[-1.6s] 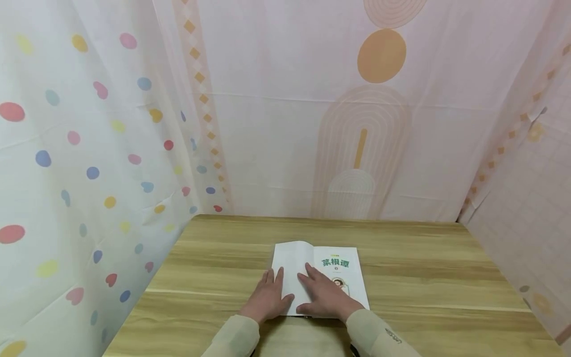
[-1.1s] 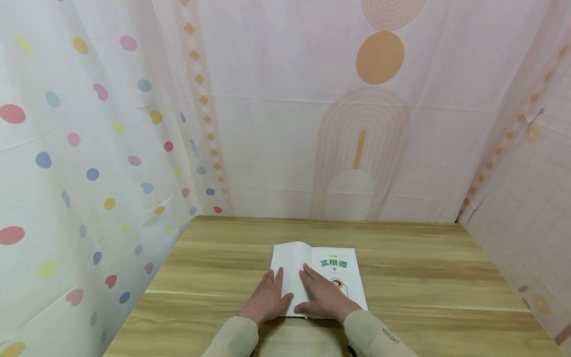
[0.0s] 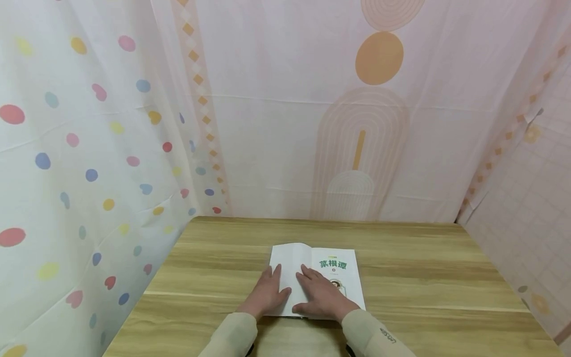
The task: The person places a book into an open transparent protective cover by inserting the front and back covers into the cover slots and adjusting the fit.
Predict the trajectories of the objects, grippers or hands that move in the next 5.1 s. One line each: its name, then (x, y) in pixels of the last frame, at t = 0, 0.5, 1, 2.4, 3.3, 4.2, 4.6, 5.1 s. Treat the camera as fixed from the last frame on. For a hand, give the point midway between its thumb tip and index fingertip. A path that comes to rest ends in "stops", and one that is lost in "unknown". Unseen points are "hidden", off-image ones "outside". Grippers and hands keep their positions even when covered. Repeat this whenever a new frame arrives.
right hand: (282, 289) (282, 289) (297, 282) (343, 271) (343, 273) (343, 265) (336, 259) (325, 248)

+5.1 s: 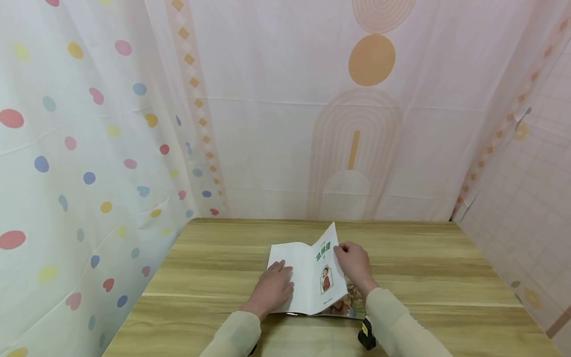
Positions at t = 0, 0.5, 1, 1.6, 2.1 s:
right hand: (321, 247) (311, 246) (336, 261) (337, 264) (328, 252)

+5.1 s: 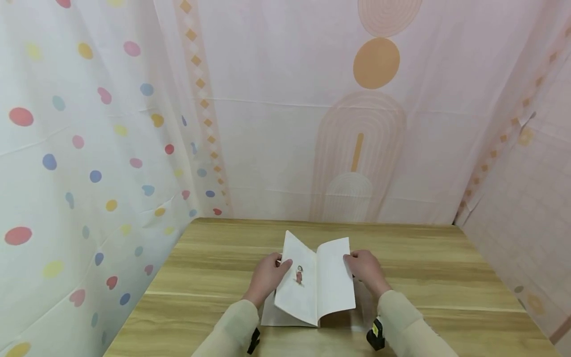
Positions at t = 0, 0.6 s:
left hand: (276, 261) (266, 268)

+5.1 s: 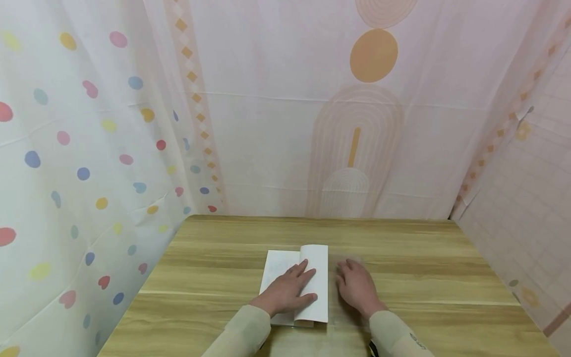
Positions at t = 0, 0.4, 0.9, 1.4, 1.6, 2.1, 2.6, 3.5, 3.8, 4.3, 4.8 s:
transparent plastic book cover: (337, 295) (337, 294) (337, 294) (339, 294) (339, 294) (339, 293) (341, 293) (349, 292) stops
left hand: (302, 280) (304, 283) (304, 286) (305, 288) (307, 288) (310, 287) (313, 287) (306, 279) stops

